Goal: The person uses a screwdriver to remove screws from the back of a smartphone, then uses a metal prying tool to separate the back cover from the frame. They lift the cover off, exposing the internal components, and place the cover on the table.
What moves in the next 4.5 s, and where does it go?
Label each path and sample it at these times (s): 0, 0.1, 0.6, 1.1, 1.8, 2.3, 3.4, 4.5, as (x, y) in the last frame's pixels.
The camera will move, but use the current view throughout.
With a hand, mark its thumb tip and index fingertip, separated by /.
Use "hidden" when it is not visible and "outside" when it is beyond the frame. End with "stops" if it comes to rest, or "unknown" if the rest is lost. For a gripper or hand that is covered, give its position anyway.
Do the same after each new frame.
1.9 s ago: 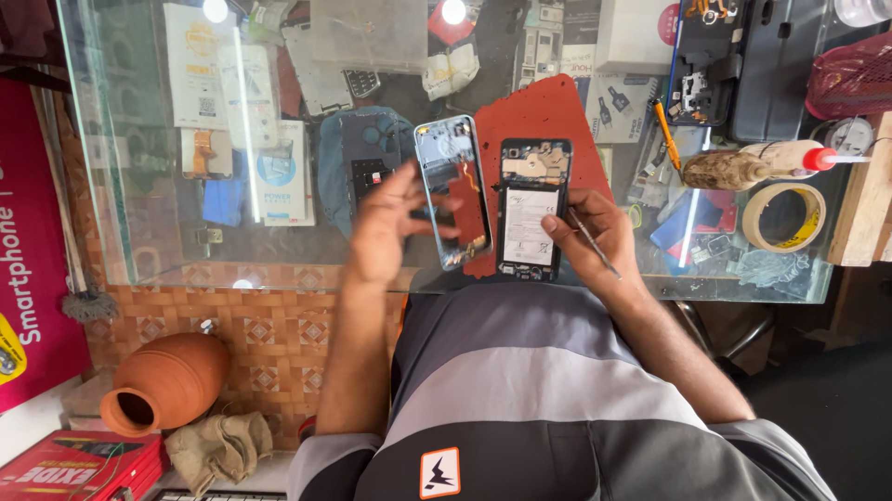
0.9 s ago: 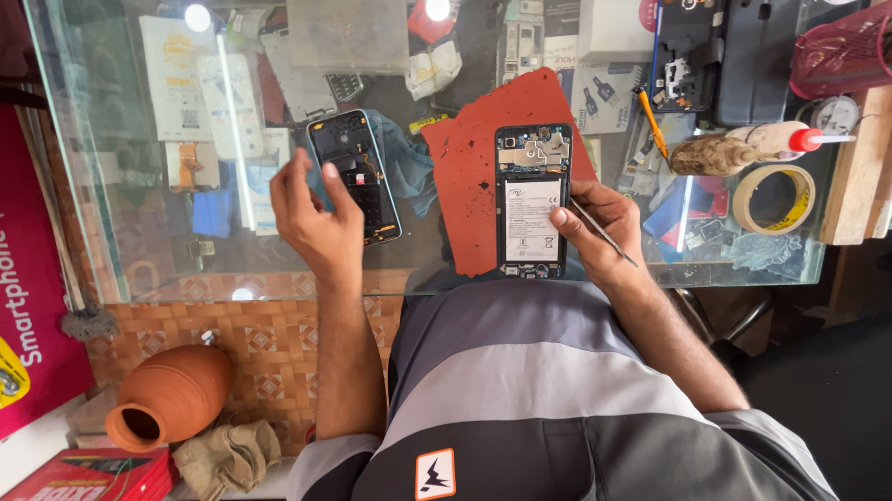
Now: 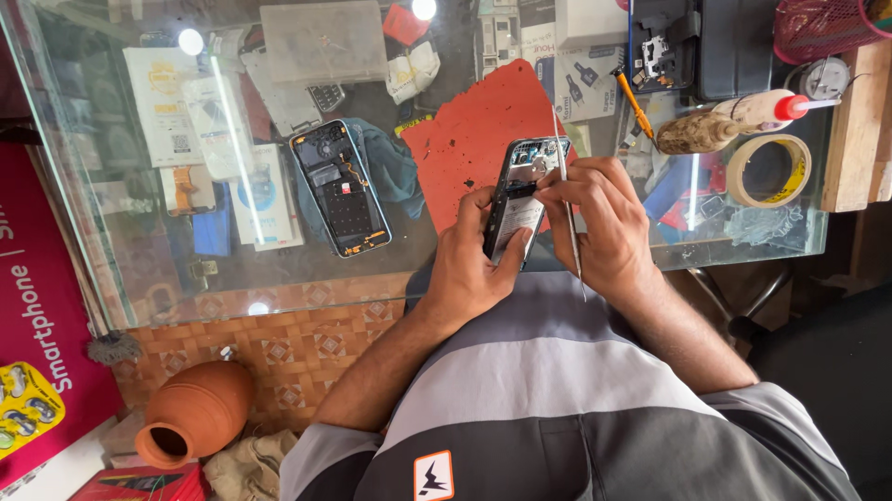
smartphone chassis with circuit board: (524, 195) (526, 197) (517, 197) (476, 178) (458, 176) (455, 171) (455, 177) (477, 163)
white-labeled phone battery: (517, 224) (519, 226) (515, 220) (479, 195) (464, 190) (466, 192) (473, 200) (485, 189)
metal prying tool: (567, 202) (567, 200) (571, 189) (650, 193) (606, 181) (619, 200) (598, 295) (670, 226)
left hand: (528, 232)/(498, 192) (526, 233)/(498, 193) (521, 226)/(499, 186) (498, 208)/(465, 168) (476, 199)/(444, 167) (481, 204)/(441, 162) (489, 213)/(444, 176) (543, 242)/(466, 153)
right hand: (547, 194)/(552, 189) (551, 193)/(554, 187) (539, 190)/(555, 175) (630, 189)/(623, 187) (595, 179)/(588, 182) (597, 190)/(607, 189) (574, 251)/(574, 260) (618, 224)/(631, 210)

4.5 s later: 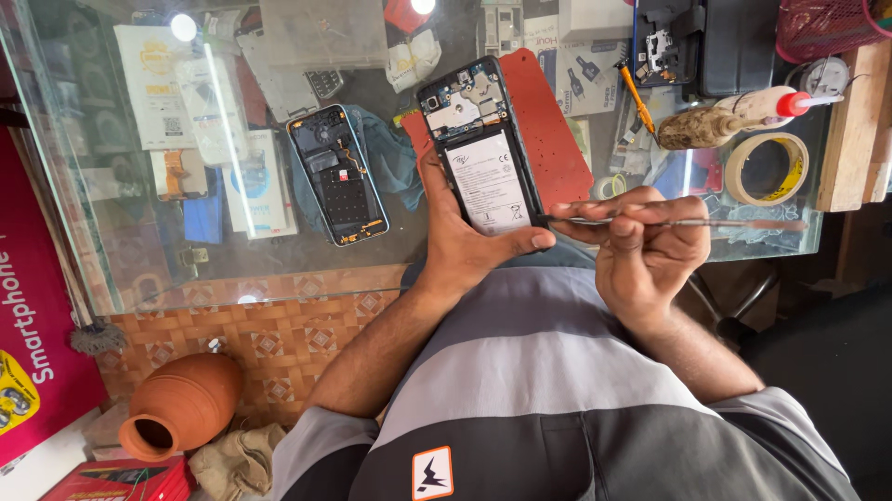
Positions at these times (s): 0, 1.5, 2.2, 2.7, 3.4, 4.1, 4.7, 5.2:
smartphone chassis with circuit board: (482, 153) (492, 160) (497, 156) (482, 158) (470, 162) (482, 158) (494, 164) (508, 166)
metal prying tool: (676, 223) (671, 252) (662, 258) (617, 238) (602, 241) (615, 233) (556, 135) (560, 135)
left hand: (547, 236)/(470, 144) (533, 239)/(482, 150) (558, 226)/(494, 142) (541, 211)/(492, 152) (527, 200)/(487, 145) (530, 200)/(495, 134) (518, 209)/(491, 159) (532, 213)/(504, 156)
right hand: (624, 219)/(637, 205) (597, 226)/(613, 220) (590, 210)/(594, 221) (575, 213)/(574, 220) (554, 211)/(556, 216) (578, 208)/(577, 212) (565, 172)/(577, 149) (535, 196)/(534, 176)

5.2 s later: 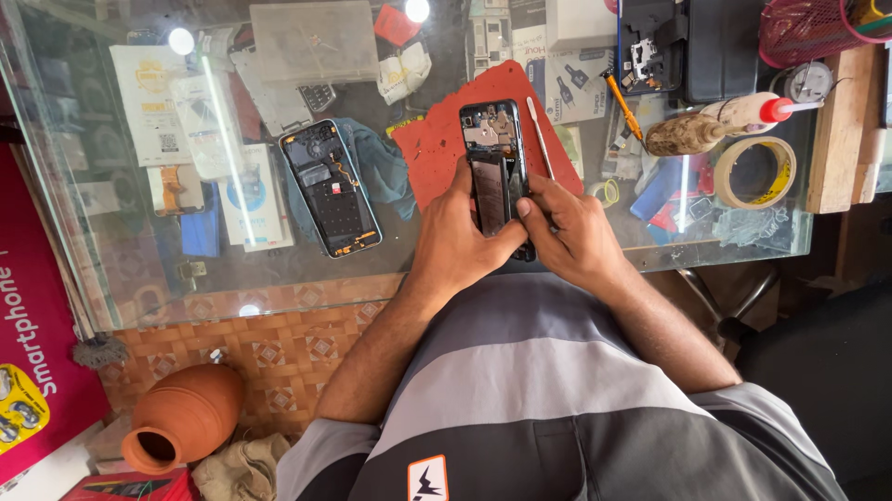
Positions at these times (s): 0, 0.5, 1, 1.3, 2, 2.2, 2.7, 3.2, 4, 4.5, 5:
light blue phone housing frame: (330, 188) (330, 188) (330, 188) (330, 188) (330, 188) (330, 188) (330, 188) (330, 188) (264, 202) stops
dark gray phone back panel: (333, 195) (333, 195) (333, 195) (333, 195) (333, 195) (333, 195) (333, 195) (333, 195) (269, 209) stops
smartphone chassis with circuit board: (496, 175) (494, 173) (495, 168) (507, 164) (514, 156) (528, 148) (537, 159) (533, 166) (537, 166) (538, 164) (523, 167)
white-labeled phone battery: (489, 192) (488, 190) (483, 190) (472, 192) (448, 191) (442, 189) (325, 191) (387, 178) (330, 164) (334, 162) (336, 173)
left hand: (520, 220)/(492, 165) (510, 208)/(494, 163) (493, 206)/(501, 171) (471, 203)/(493, 187) (474, 178)/(473, 162) (466, 178)/(468, 162) (312, 174)/(335, 135) (426, 174)/(365, 136) (389, 168)/(327, 138) (370, 160)/(342, 138) (384, 155)/(329, 120)
right hand: (524, 204)/(522, 184) (519, 207)/(520, 187) (520, 201)/(523, 177) (530, 191)/(535, 167) (543, 180)/(544, 159) (560, 164)/(553, 145) (574, 167)/(567, 153) (569, 176)/(565, 158) (571, 174)/(567, 159) (575, 172)/(569, 157) (569, 187)/(546, 165)

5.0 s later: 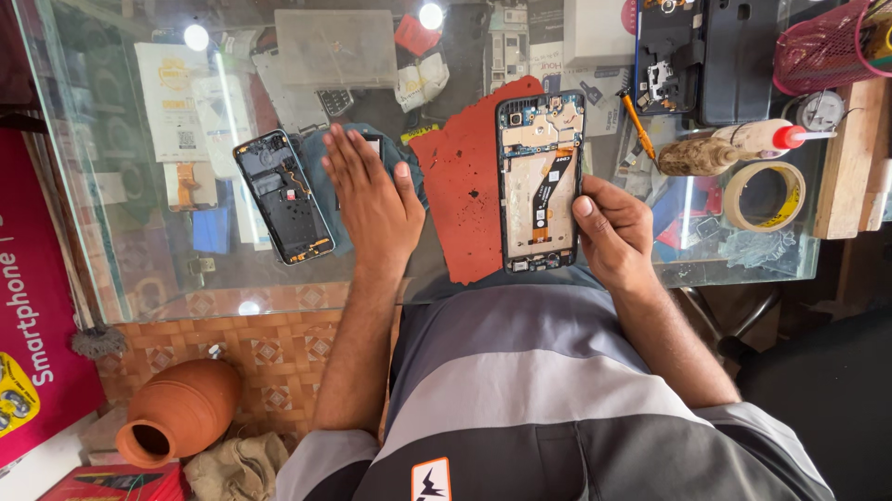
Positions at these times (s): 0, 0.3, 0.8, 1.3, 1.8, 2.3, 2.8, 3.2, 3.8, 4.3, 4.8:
smartphone chassis with circuit board: (539, 181) (502, 189) (478, 184) (491, 186) (498, 187) (526, 208) (538, 212) (515, 195) (466, 172) (484, 186) (489, 186)
left hand: (403, 162)/(352, 126) (451, 189)/(507, 169) (435, 168)/(496, 147) (448, 164)/(509, 149) (452, 165)/(518, 151) (477, 190)/(548, 179) (499, 202)/(547, 187) (470, 184)/(530, 178) (418, 176)/(475, 132) (466, 202)/(489, 164) (474, 199)/(495, 163)
right hand: (584, 203)/(562, 180) (546, 207)/(530, 185) (532, 248)/(525, 233) (528, 257)/(523, 245) (539, 253)/(536, 247) (571, 190)/(586, 182) (571, 187)/(578, 173) (573, 214)/(567, 209) (512, 279)/(553, 223) (510, 282)/(532, 238) (527, 280)/(536, 235)

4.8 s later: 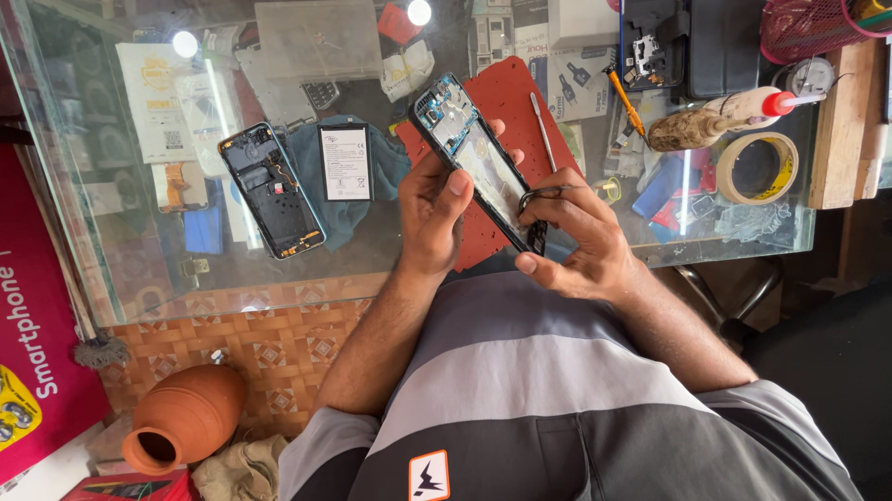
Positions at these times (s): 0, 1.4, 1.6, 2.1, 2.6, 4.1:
smartphone chassis with circuit board: (477, 164) (512, 158) (518, 163) (545, 174) (543, 144) (555, 145)
phone display panel: hidden (514, 157) (517, 163) (492, 165) (469, 142) (384, 56)
left hand: (462, 177)/(483, 140) (512, 219)/(482, 140) (514, 218)/(489, 144) (484, 215)/(475, 150) (461, 179)/(453, 141) (381, 114)/(362, 96)
right hand: (520, 259)/(528, 212) (544, 214)/(587, 113) (526, 202)/(550, 86) (585, 136)/(586, 76) (566, 142)/(570, 145) (582, 145)/(582, 153)

